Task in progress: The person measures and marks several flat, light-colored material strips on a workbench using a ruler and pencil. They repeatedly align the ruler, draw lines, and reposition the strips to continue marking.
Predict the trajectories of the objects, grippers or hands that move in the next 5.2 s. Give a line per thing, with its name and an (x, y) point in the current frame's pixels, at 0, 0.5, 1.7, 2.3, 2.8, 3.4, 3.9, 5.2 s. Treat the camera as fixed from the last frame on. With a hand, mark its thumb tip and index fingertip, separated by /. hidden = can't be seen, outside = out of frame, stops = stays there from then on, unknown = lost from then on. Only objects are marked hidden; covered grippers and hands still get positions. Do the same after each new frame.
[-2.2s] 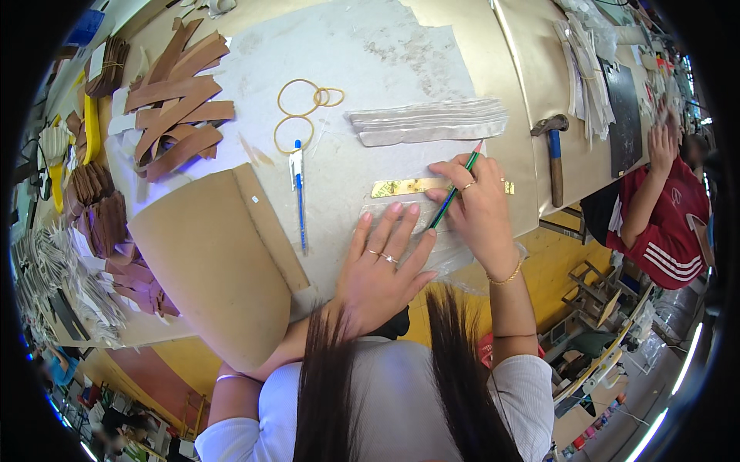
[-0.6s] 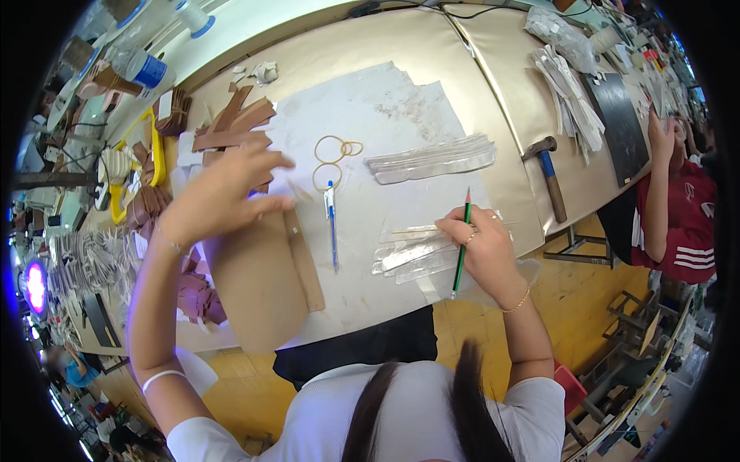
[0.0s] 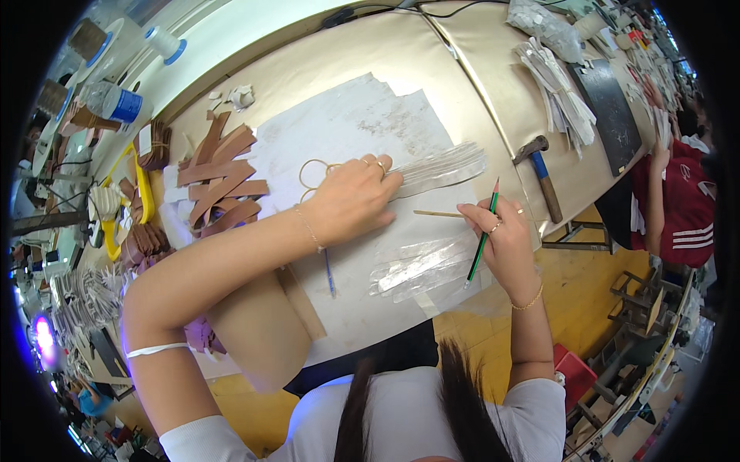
green pencil: (483, 233) (488, 233) (477, 232) (434, 211) (435, 214) (474, 230) (458, 221) (440, 231)
yellow ruler template: (468, 216) (476, 212) (470, 218) (433, 204) (433, 204) (428, 202) (431, 202) (442, 213)
silver material strip: (434, 182) (441, 195) (429, 201) (425, 213) (427, 212) (430, 208) (427, 208) (429, 222)
left hand: (383, 211)/(386, 186) (383, 212)/(386, 200) (369, 217)/(365, 208) (392, 303)/(398, 261) (403, 296)/(410, 254) (402, 292)/(415, 248) (399, 289)/(415, 246) (382, 233)/(396, 219)
right hand: (472, 222)/(463, 208) (476, 217)/(471, 204) (455, 230)/(459, 210) (416, 226)/(421, 205) (416, 224)/(421, 205) (425, 217)/(418, 188) (407, 216)/(419, 217) (432, 223)/(428, 221)

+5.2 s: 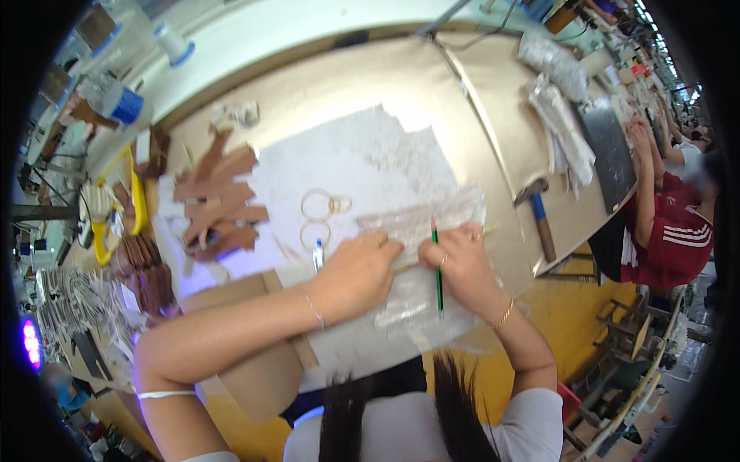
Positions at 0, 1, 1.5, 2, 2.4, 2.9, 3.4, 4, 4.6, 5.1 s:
green pencil: (438, 268) (435, 296) (439, 292) (453, 254) (429, 249) (430, 250) (435, 251) (464, 263) (458, 267) (437, 263)
yellow ruler template: (442, 251) (444, 289) (447, 284) (454, 246) (432, 243) (432, 242) (432, 241) (428, 239) (429, 237) (434, 244)
silver material strip: hidden hidden (430, 236) (427, 250) (427, 250) (428, 249) (429, 247) (425, 244) (422, 242) (421, 253)
right hand: (430, 260)/(428, 258) (423, 304)/(427, 293) (430, 294)/(427, 284) (439, 261)/(439, 243) (420, 258)/(416, 244) (421, 258)/(416, 243) (427, 250)/(418, 237) (419, 255)/(416, 250) stops

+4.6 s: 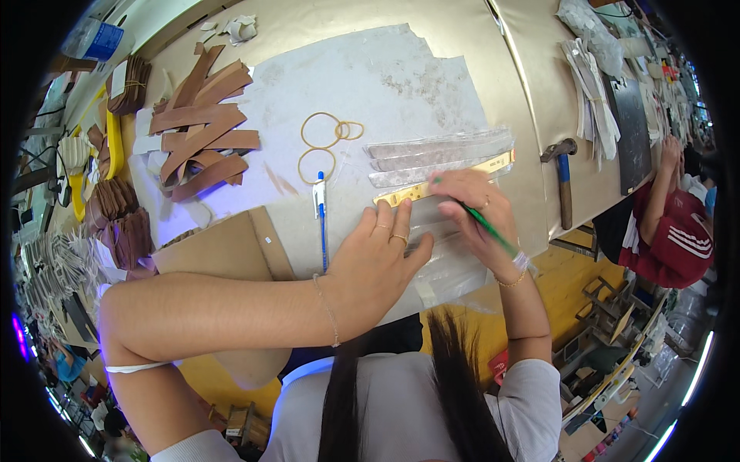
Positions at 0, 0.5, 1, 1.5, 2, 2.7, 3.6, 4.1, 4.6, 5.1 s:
green pencil: (480, 219) (454, 212) (457, 256) (487, 227) (458, 200) (458, 203) (486, 209) (482, 208) (464, 192) (481, 184)
yellow ruler template: (449, 180) (454, 190) (456, 245) (478, 210) (456, 185) (456, 185) (452, 182) (451, 182) (452, 195) (462, 189)
silver material strip: (445, 186) (447, 199) (448, 229) (448, 229) hidden hidden hidden hidden hidden hidden
silver material strip: (434, 172) (434, 172) (453, 178) (455, 181) (445, 191) (446, 191) (449, 187) (448, 188) (446, 205) (447, 208)
left hand: (393, 260)/(423, 233) (388, 226)/(411, 200) (391, 204)/(409, 175) (394, 189)/(415, 164) (400, 278)/(428, 251) (397, 267)/(426, 236) (395, 261)/(431, 225) (393, 259)/(431, 227) (396, 254)/(417, 223) (406, 257)/(423, 218)
right hand: (434, 199)/(436, 189) (436, 201)/(434, 190) (439, 259)/(439, 240) (461, 222)/(466, 201) (438, 200)/(438, 180) (439, 203)/(438, 183) (439, 196)/(438, 192) (433, 199)/(437, 191) (445, 200)/(447, 192) (464, 188)/(467, 182)

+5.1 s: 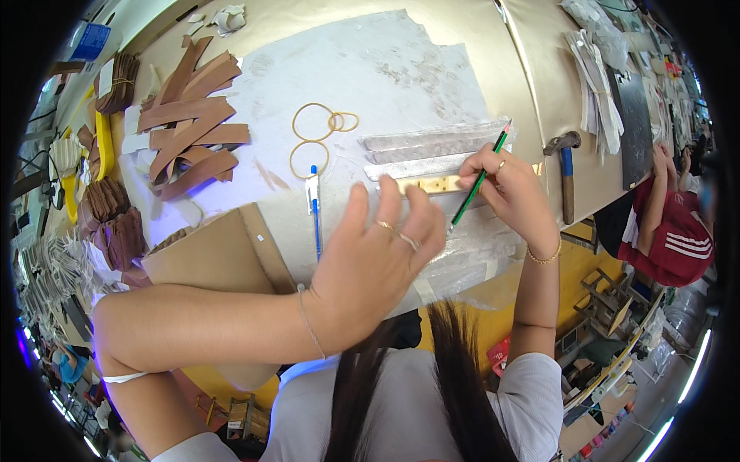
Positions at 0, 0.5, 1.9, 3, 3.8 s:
green pencil: (480, 177) (446, 166) (474, 183) (460, 182) (493, 176)
yellow ruler template: (460, 181) (445, 166) (443, 164) (461, 182) (477, 173)
silver material strip: (435, 166) (434, 170) (439, 169) (446, 186) (445, 187)
left hand: (402, 254)/(420, 213) (395, 249)/(418, 211) (390, 249)/(420, 208) (389, 217)/(397, 193) (390, 245)/(409, 207)
right hand: (462, 180)/(466, 174) (435, 167)/(437, 160) (417, 180)/(423, 175) (440, 186)/(437, 169) (468, 174)/(465, 156)

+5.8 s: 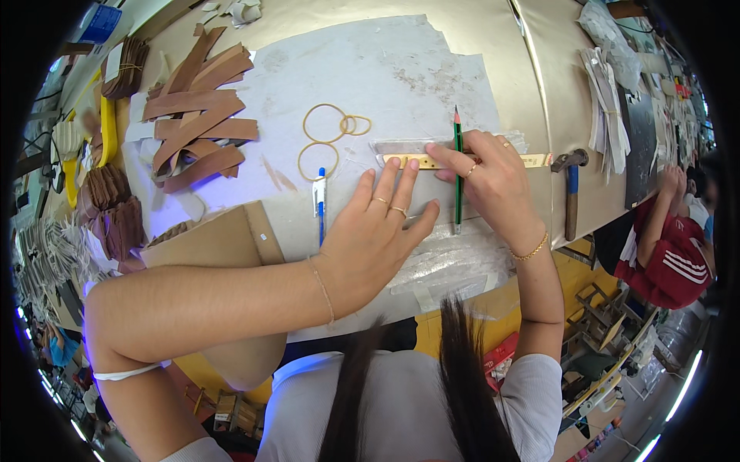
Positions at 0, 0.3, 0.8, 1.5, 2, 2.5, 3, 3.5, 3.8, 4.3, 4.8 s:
green pencil: (458, 171) (475, 166) (506, 195) (502, 201) (469, 161) (480, 174) (466, 166) (477, 178) (486, 259) (475, 191) (469, 179)
yellow ruler template: (466, 162) (462, 153) (458, 153) (459, 153) (464, 157) (464, 175) (461, 165) (460, 181) (461, 261) (482, 195) (461, 185)
silver material strip: (453, 165) (453, 157) (453, 158) (450, 158) (455, 162) (452, 163) (446, 167) (450, 174) (449, 223) hidden hidden
silver material strip: hidden hidden hidden hidden (454, 141) (458, 143) (456, 143) (453, 158) (461, 182) (466, 196) (455, 188)
left hand: (400, 247)/(430, 203) (399, 240)/(431, 197) (399, 231)/(430, 196) (407, 219)/(426, 191) (390, 174)/(403, 148) (395, 156)/(399, 134) (391, 155)/(398, 126) (387, 144)/(396, 119) (397, 147)/(400, 116) (416, 176)/(430, 147) (402, 239)/(426, 208)
right hand: (445, 171)/(432, 150) (463, 161)/(449, 132) (452, 173)/(448, 157) (460, 168)/(463, 151) (453, 164)/(458, 151) (468, 178)/(465, 175) (450, 170)/(447, 151) (466, 182)/(464, 177) (484, 267)/(477, 262) (464, 186)/(457, 173) (460, 181)/(447, 169)

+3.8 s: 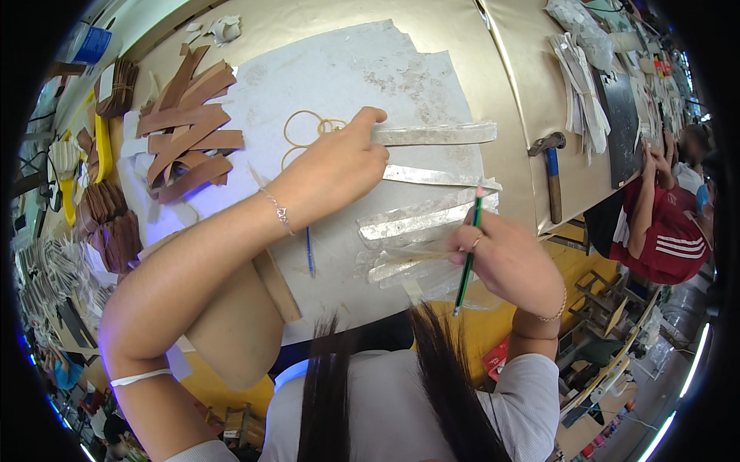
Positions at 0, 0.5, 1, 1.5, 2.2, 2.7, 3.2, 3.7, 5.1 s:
green pencil: (469, 251) (453, 186) (447, 176) (446, 176) (452, 192) (484, 207) (461, 197) (445, 184) (546, 204)
yellow ruler template: (445, 255) (460, 189) (438, 181) (438, 181) (437, 180) (435, 180) (435, 180) (438, 181) (533, 166)
silver material strip: (437, 178) (438, 188) (432, 185) (432, 184) (434, 184) (432, 183) (432, 184) (428, 186) (450, 186)
left hand: (372, 150)/(375, 121) (389, 173)/(400, 146) (386, 238)/(406, 206) (384, 235)/(407, 203) (373, 237)/(402, 203) (375, 238)/(387, 217) (378, 236)/(388, 216) (375, 208)/(389, 184) (417, 187)/(411, 189)
right hand: (469, 259)/(461, 254) (442, 182)/(433, 170) (438, 179)/(424, 168) (436, 180)/(422, 169) (442, 188)/(437, 181) (437, 192)/(424, 167) (409, 182)/(419, 184) (420, 180)/(426, 162) (527, 169)/(535, 168)

